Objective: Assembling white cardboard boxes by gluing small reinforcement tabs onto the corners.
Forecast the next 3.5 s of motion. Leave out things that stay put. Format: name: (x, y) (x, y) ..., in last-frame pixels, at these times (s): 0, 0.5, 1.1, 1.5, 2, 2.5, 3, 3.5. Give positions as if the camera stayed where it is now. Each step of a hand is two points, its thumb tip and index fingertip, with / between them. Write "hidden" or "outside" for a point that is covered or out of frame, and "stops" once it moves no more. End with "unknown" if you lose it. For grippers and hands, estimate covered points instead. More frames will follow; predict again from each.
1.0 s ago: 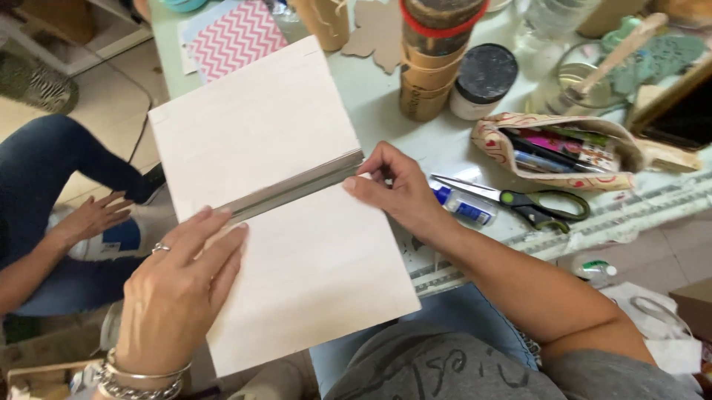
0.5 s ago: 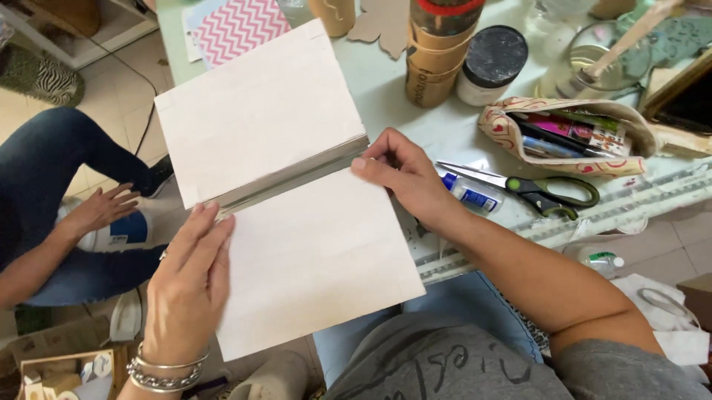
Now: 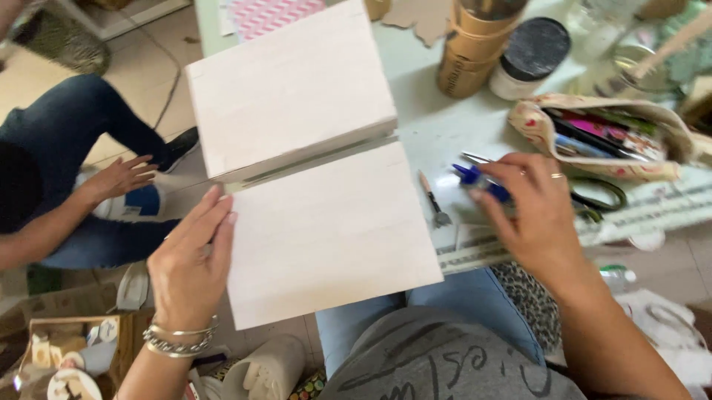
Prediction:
small glue bottle with blue cap: (485, 183) (500, 181) (540, 235) (503, 266) (604, 222) (660, 194) (594, 212) (547, 226)
small white cardboard tab: hidden (220, 208) (207, 316) (235, 343) (232, 342) (189, 328) (195, 317) (211, 300)
left hand: (231, 216)/(229, 199) (225, 216)/(213, 205) (222, 318)/(198, 315) (244, 341)/(219, 338) (241, 332)/(233, 332) (195, 331)/(199, 323) (194, 321)/(202, 314) (211, 306)/(223, 296)
right hand: (476, 192)/(485, 164) (489, 193)/(510, 166) (532, 265)/(521, 221) (493, 289)/(479, 241) (596, 244)/(567, 214) (675, 164)/(621, 141) (550, 206)/(552, 184) (555, 220)/(515, 219)

